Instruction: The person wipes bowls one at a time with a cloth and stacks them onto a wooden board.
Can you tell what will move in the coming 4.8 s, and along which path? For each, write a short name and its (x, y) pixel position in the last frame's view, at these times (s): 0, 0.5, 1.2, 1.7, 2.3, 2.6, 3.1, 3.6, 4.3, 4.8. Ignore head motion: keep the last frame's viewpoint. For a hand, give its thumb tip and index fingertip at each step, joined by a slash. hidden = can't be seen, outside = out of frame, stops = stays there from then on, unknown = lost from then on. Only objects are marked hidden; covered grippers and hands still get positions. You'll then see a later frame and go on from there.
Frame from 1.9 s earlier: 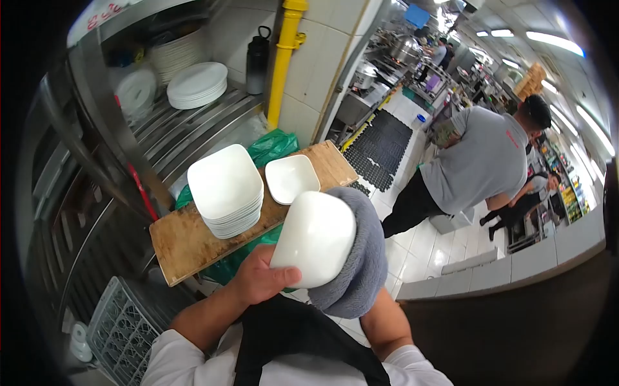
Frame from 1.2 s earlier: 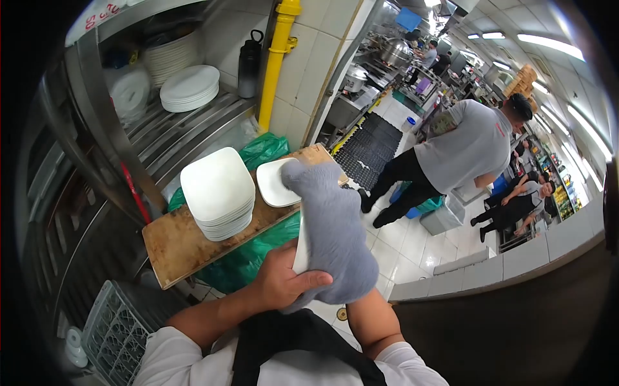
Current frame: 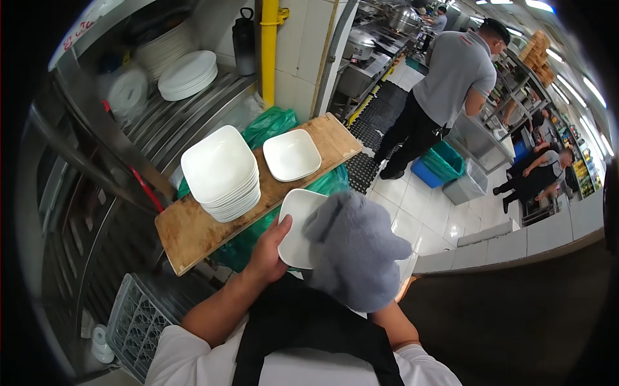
gray cloth: (356, 249) (319, 264) (318, 261) (383, 255) (354, 272) (369, 279) (341, 243) (322, 201) (314, 211) (355, 264)
white square bowl: (304, 228) (308, 214) (305, 211) (293, 233) (334, 291) (310, 251) (307, 198) (302, 161) (291, 153) (291, 153)
left hand: (286, 212)/(304, 207) (282, 211)/(297, 201) (283, 206)/(296, 199) (266, 226)/(277, 203) (314, 270)/(323, 238) (291, 233)/(294, 229) (271, 218)/(269, 201) (242, 238)/(246, 229) (220, 216)/(213, 195) (222, 202)/(225, 193)
right hand: (331, 248)/(333, 230) (303, 264)/(296, 248) (301, 257)/(290, 241) (355, 252)/(364, 223) (320, 285)/(310, 266) (331, 282)/(326, 248) (323, 247)/(331, 234) (315, 186)/(317, 186) (301, 203)/(305, 195) (336, 258)/(327, 237)

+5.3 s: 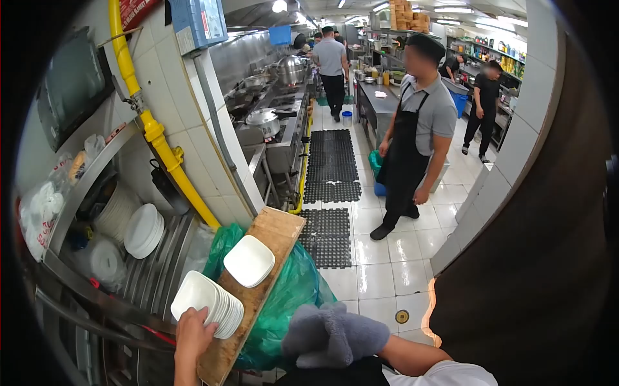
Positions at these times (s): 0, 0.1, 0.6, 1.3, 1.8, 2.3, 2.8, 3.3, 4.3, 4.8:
gray cloth: (334, 336) (339, 330) (340, 322) (285, 327) (285, 308) (279, 309) (293, 321) (317, 309) (290, 338) (287, 329)
white square bowl: (194, 297) (195, 297) (191, 293) (226, 305) (258, 313) (256, 310) (253, 307) (266, 306) stops
left hand: (214, 325)/(205, 309) (215, 325)/(207, 310) (199, 319)/(201, 310) (275, 332)/(270, 315) (258, 331)/(267, 322) (244, 324)/(259, 304) (270, 336)/(269, 328) (246, 318)/(268, 307) (246, 317)/(255, 304) (243, 315)/(262, 306)
right hand: (310, 355)/(294, 326) (316, 361)/(296, 334) (312, 361)/(291, 331) (266, 323)/(247, 307) (257, 328)/(236, 288) (261, 318)/(242, 296) (252, 322)/(241, 295) (301, 315)/(290, 299) (275, 314)/(258, 321) (275, 344)/(259, 330)

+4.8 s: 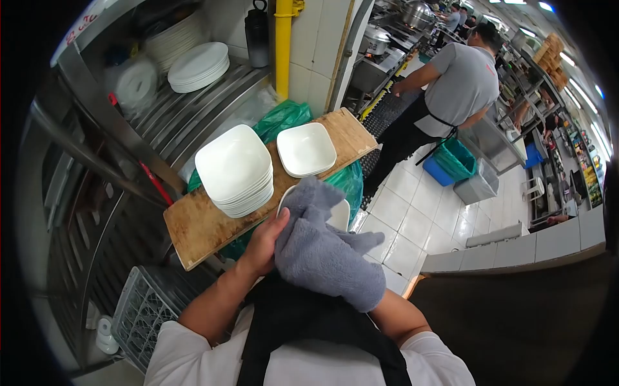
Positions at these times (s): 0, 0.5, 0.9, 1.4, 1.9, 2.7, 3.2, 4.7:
gray cloth: (324, 246) (387, 261) (364, 234) (334, 257) (411, 260) (367, 271) (376, 270) (366, 179)
white square bowl: (313, 214) (303, 216) (311, 225) (322, 200) (302, 204) (341, 287) (319, 238) (305, 144)
left hand: (284, 205)/(306, 206) (276, 199)/(289, 189) (310, 207)/(316, 198) (300, 197)/(311, 189) (277, 199)/(282, 180) (331, 256)/(334, 207) (300, 217)/(302, 215) (231, 216)/(225, 200)
right hand: (299, 256)/(291, 231) (364, 268)/(380, 217) (340, 223)/(344, 181) (322, 247)/(317, 232) (391, 240)/(402, 223) (331, 277)/(323, 253) (348, 258)/(353, 240) (345, 177)/(351, 162)

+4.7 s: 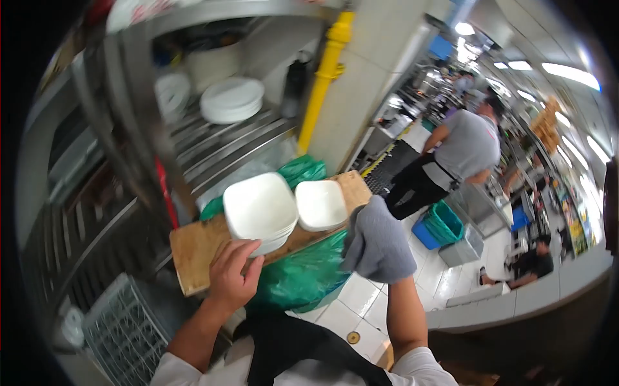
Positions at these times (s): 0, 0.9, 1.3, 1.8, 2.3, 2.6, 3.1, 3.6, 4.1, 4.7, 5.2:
gray cloth: (377, 241) (413, 314) (416, 311) (399, 295) (371, 268) (371, 280) (363, 270) (358, 300) (374, 300) (345, 286) (355, 306)
white square bowl: (259, 207) (268, 205) (263, 202) (316, 227) (326, 287) (332, 260) (325, 271) (330, 258) (325, 273) (309, 280) (319, 270)
left hand: (259, 257)/(257, 241) (269, 245)/(268, 230) (265, 239)/(266, 222) (318, 248)/(324, 230) (343, 310)/(348, 290) (329, 278)/(340, 268) (357, 291)/(355, 271) (327, 284)/(332, 273) (299, 251)/(320, 258) (316, 263)/(324, 250) (305, 257)/(315, 248)
right hand: (360, 237)/(366, 225) (383, 333)/(396, 295) (386, 320)/(390, 301) (385, 278)/(399, 259) (349, 253)/(347, 219) (342, 260)/(346, 228) (333, 248)/(337, 217) (316, 287)/(334, 244) (351, 293)/(354, 284) (314, 289)/(322, 261) (333, 301)/(329, 285)

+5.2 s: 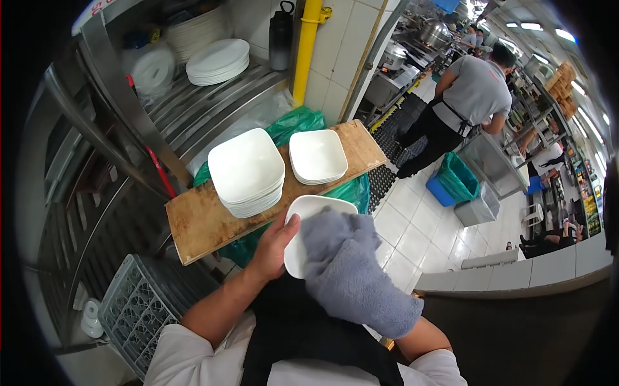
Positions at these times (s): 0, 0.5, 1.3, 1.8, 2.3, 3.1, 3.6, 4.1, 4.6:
gray cloth: (353, 270) (335, 274) (334, 271) (380, 261) (369, 284) (369, 289) (384, 306) (386, 246) (375, 175)
white square bowl: (313, 228) (322, 220) (315, 220) (320, 246) (310, 227) (343, 318) (326, 267) (350, 204) (332, 152)
left hand: (295, 214)/(309, 204) (289, 207)/(310, 209) (289, 208)/(308, 206) (305, 215)/(316, 209) (290, 211)/(296, 198) (341, 291)/(339, 236) (307, 238)/(309, 231) (314, 249)/(307, 218) (257, 256)/(256, 242)
right hand: (328, 264)/(324, 245) (327, 282)/(304, 249) (313, 284)/(309, 254) (362, 238)/(359, 220) (338, 289)/(361, 282) (321, 276)/(313, 243) (343, 293)/(349, 265) (368, 244)/(378, 234) (357, 158)/(361, 158)

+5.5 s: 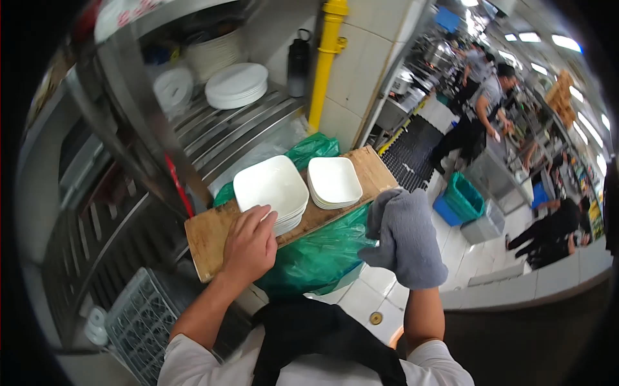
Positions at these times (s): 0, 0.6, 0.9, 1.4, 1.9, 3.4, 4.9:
gray cloth: (406, 237) (398, 314) (416, 306) (441, 299) (437, 285) (398, 291) (382, 304)
white square bowl: (271, 188) (274, 187) (274, 186) (275, 185) (310, 181) (382, 234) (347, 264)
left hand: (269, 231)/(273, 212) (270, 225)/(268, 219) (278, 225)/(279, 205) (280, 218)/(281, 201) (308, 212)/(316, 197) (391, 270)/(390, 269) (339, 253)/(350, 251)
right hand: (380, 242)/(392, 230) (380, 303)/(379, 300) (401, 303)/(408, 293) (420, 306)/(428, 267) (412, 292)/(427, 267) (365, 268)/(397, 240) (364, 287)/(368, 277)

